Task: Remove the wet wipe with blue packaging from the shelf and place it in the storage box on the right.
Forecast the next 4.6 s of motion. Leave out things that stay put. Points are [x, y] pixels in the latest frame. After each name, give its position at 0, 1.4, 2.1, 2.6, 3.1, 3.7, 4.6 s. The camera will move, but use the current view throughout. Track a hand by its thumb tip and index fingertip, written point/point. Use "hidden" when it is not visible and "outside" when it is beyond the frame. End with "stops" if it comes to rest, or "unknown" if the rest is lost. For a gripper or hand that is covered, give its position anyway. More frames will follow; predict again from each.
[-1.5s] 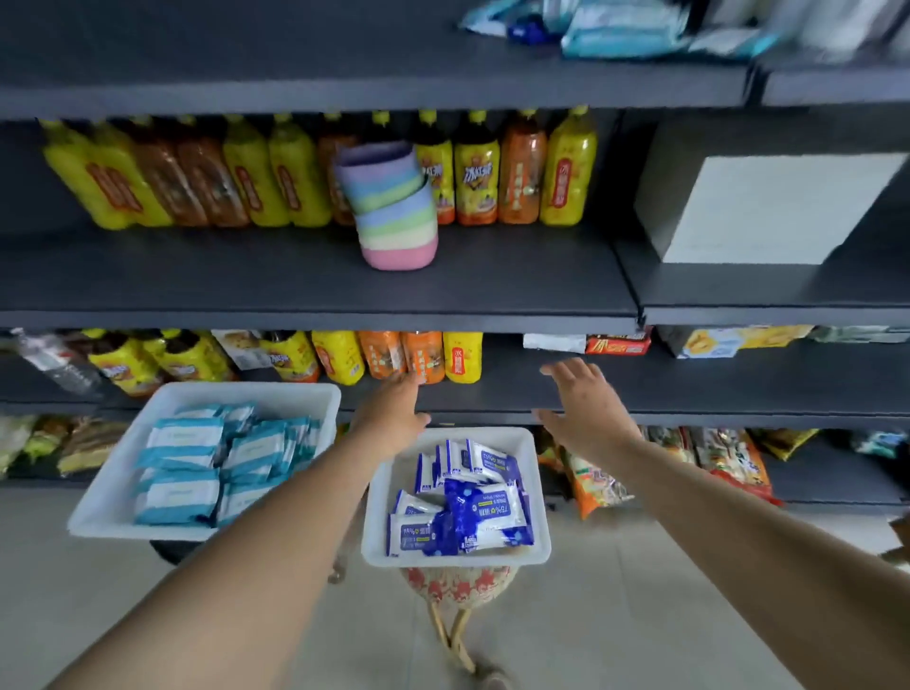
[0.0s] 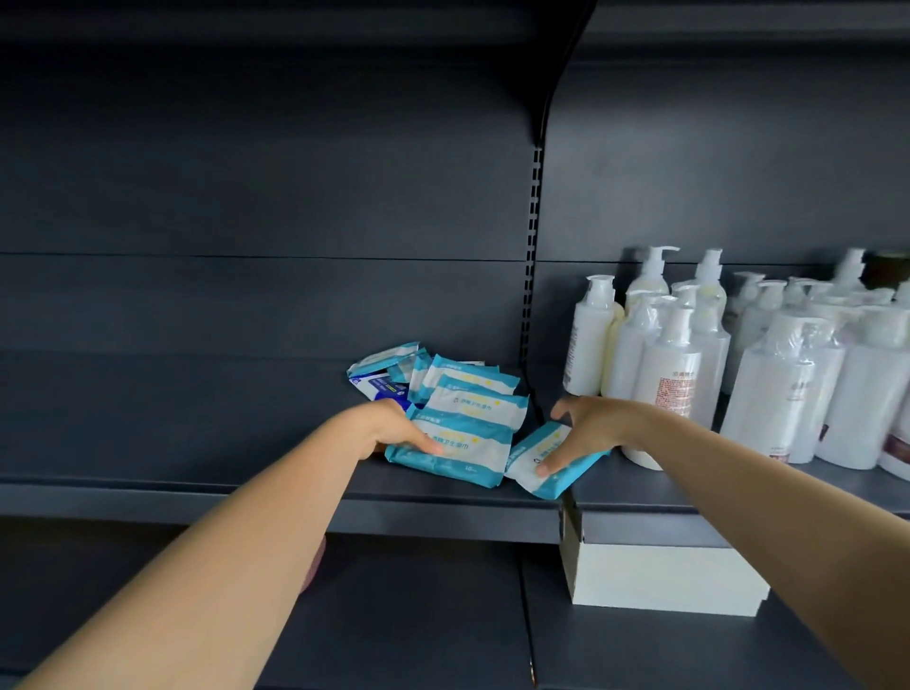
light blue wet wipe pack: [452, 447] outside outside outside outside outside outside
light blue wet wipe pack: [552, 460] outside outside outside outside outside outside
left hand: [452, 457]/[417, 434] outside outside outside outside outside outside
right hand: [534, 470]/[551, 415] outside outside outside outside outside outside

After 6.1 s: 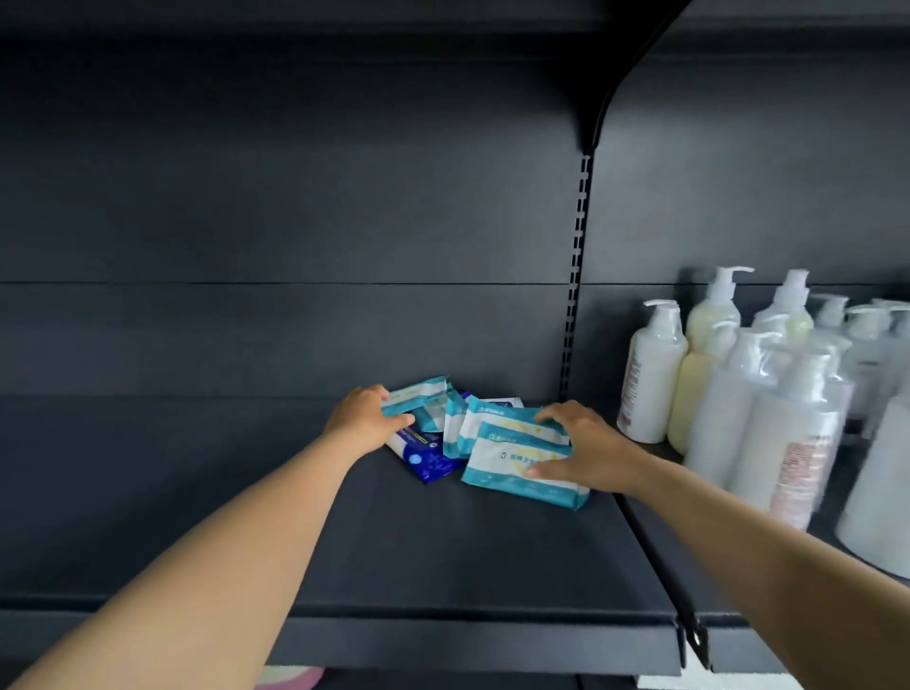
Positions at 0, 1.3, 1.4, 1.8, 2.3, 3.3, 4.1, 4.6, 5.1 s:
light blue wet wipe pack: [415, 397] [406, 394] [396, 391] [316, 422] outside outside outside outside outside
bunch of light blue wet wipe packs: [523, 461] [515, 451] [503, 453] [371, 487] outside outside outside outside outside
left hand: [410, 412]/[389, 398] [396, 413]/[386, 403] [385, 411]/[374, 401] [297, 444]/[300, 427] outside outside outside outside outside
right hand: [521, 472]/[530, 418] [532, 463]/[531, 434] [523, 465]/[523, 436] [409, 493]/[437, 450] outside outside outside outside outside

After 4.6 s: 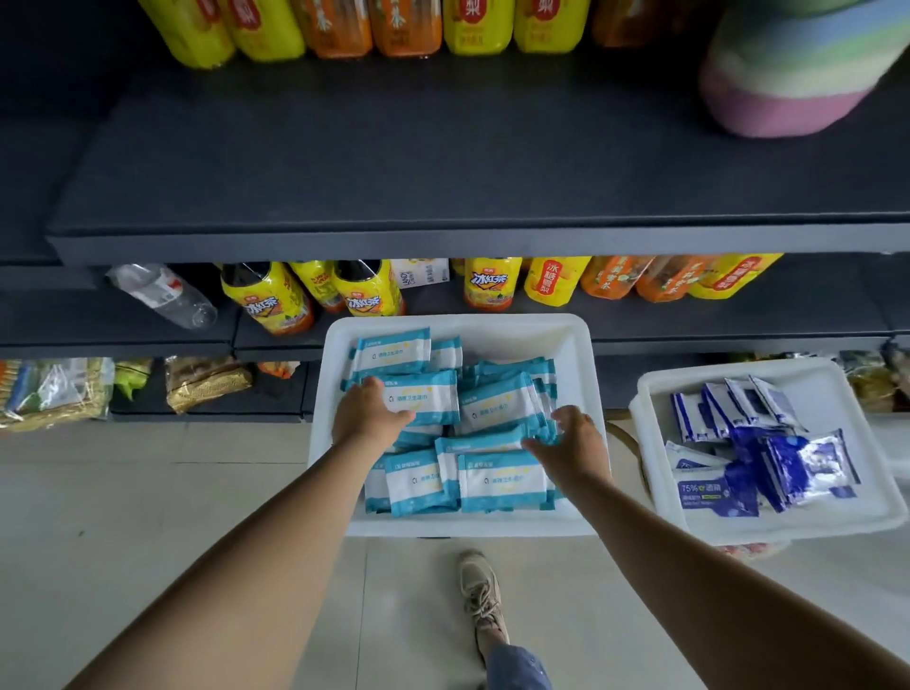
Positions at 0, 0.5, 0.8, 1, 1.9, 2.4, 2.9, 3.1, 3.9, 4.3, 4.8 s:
light blue wet wipe pack: outside outside outside outside outside outside outside outside outside outside [422, 273]
light blue wet wipe pack: outside outside outside outside outside outside outside outside hidden hidden [601, 282]
left hand: [412, 409]/[380, 386] [553, 410]/[512, 324] unknown
right hand: [523, 436]/[545, 417] [805, 429]/[848, 337] unknown

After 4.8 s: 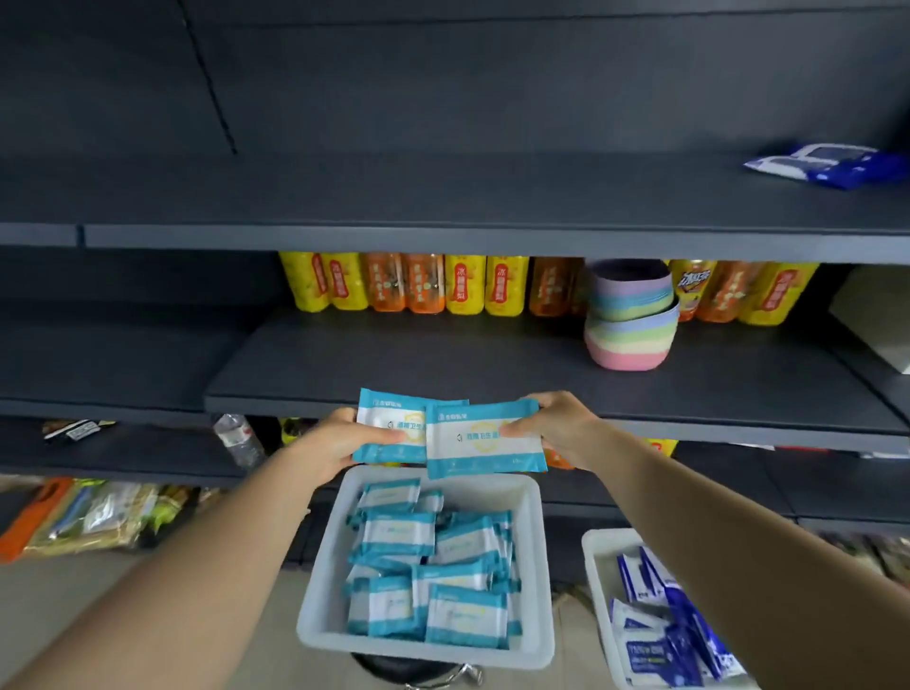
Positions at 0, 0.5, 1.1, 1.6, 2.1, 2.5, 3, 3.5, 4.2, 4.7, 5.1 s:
light blue wet wipe pack: [405, 428] [385, 511] [393, 535] [400, 538] stops
light blue wet wipe pack: [485, 438] [445, 524] [459, 556] stops
dark blue wet wipe pack: [803, 171] [803, 171] [803, 171] [803, 171] [803, 171] [803, 171] [803, 171] [803, 171] [801, 178] [832, 166] [829, 164]
left hand: [402, 444]/[396, 426] [385, 523]/[378, 514] [390, 538]/[369, 543] [390, 536]/[370, 510] [518, 470]/[491, 422] [782, 281]/[737, 227] outside/[878, 127] [888, 147]/[840, 122] [800, 178]/[738, 174] [832, 171]/[753, 180] [791, 180]/[767, 180]
right hand: [497, 442]/[500, 424] [453, 527]/[462, 514] [467, 549]/[482, 543] [485, 537]/[498, 505] [650, 477]/[653, 415] outside outside outside [867, 159]/outside [872, 154]/[878, 158] [867, 152]/[879, 156]

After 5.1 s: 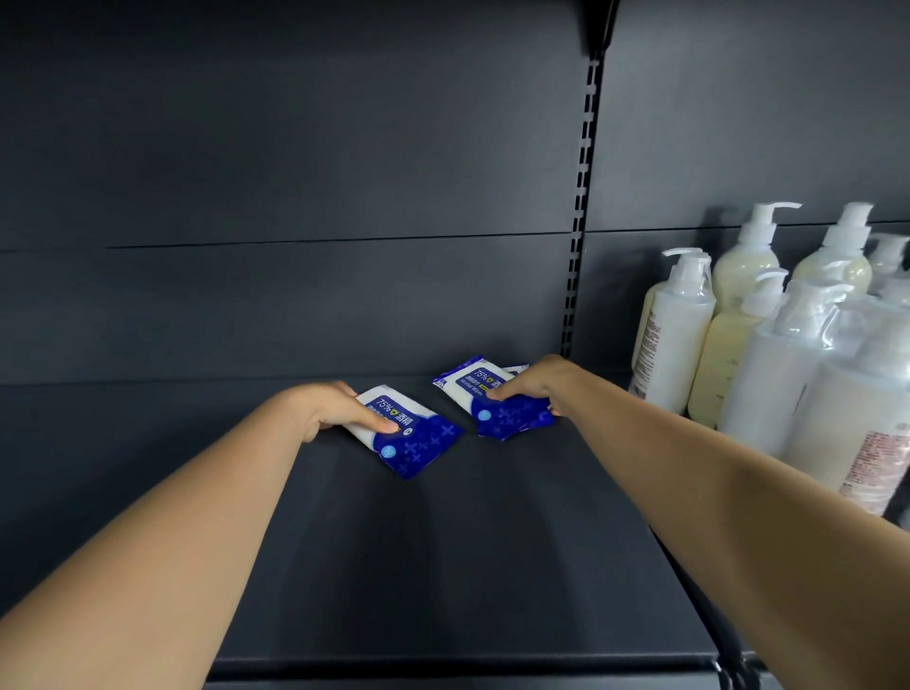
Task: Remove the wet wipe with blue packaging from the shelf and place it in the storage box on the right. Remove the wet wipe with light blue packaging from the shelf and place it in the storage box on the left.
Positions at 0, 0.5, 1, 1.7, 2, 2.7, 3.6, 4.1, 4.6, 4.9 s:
dark blue wet wipe pack: [402, 428] [348, 441] outside outside outside outside outside stops
bunch of dark blue wet wipe packs: [493, 397] [469, 419] outside outside outside outside stops
left hand: [393, 434]/[378, 428] [306, 448]/[296, 434] outside outside outside outside outside outside outside outside
right hand: [485, 392]/[530, 383] [466, 425]/[493, 408] outside outside outside outside outside outside outside outside

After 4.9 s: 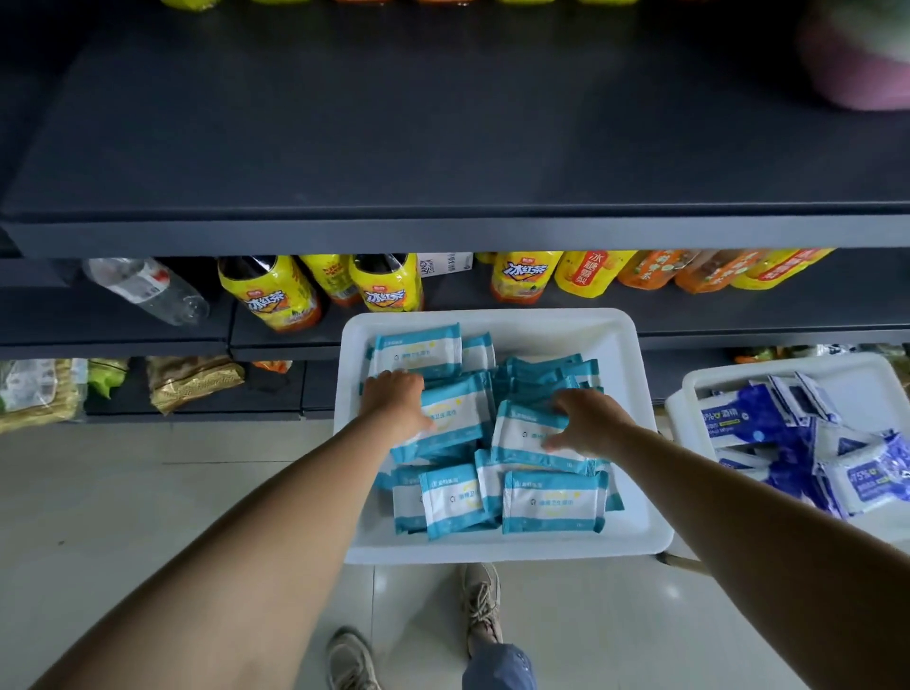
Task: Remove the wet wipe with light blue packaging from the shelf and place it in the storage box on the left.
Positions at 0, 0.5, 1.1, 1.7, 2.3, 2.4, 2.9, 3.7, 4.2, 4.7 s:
light blue wet wipe pack: [445, 417] [365, 397] hidden hidden hidden hidden outside hidden hidden hidden
light blue wet wipe pack: [542, 437] [511, 404] hidden hidden hidden hidden hidden outside hidden outside
left hand: [434, 419]/[415, 388] [354, 380]/[352, 343] unknown
right hand: [541, 444]/[545, 414] [533, 402]/[524, 366] unknown

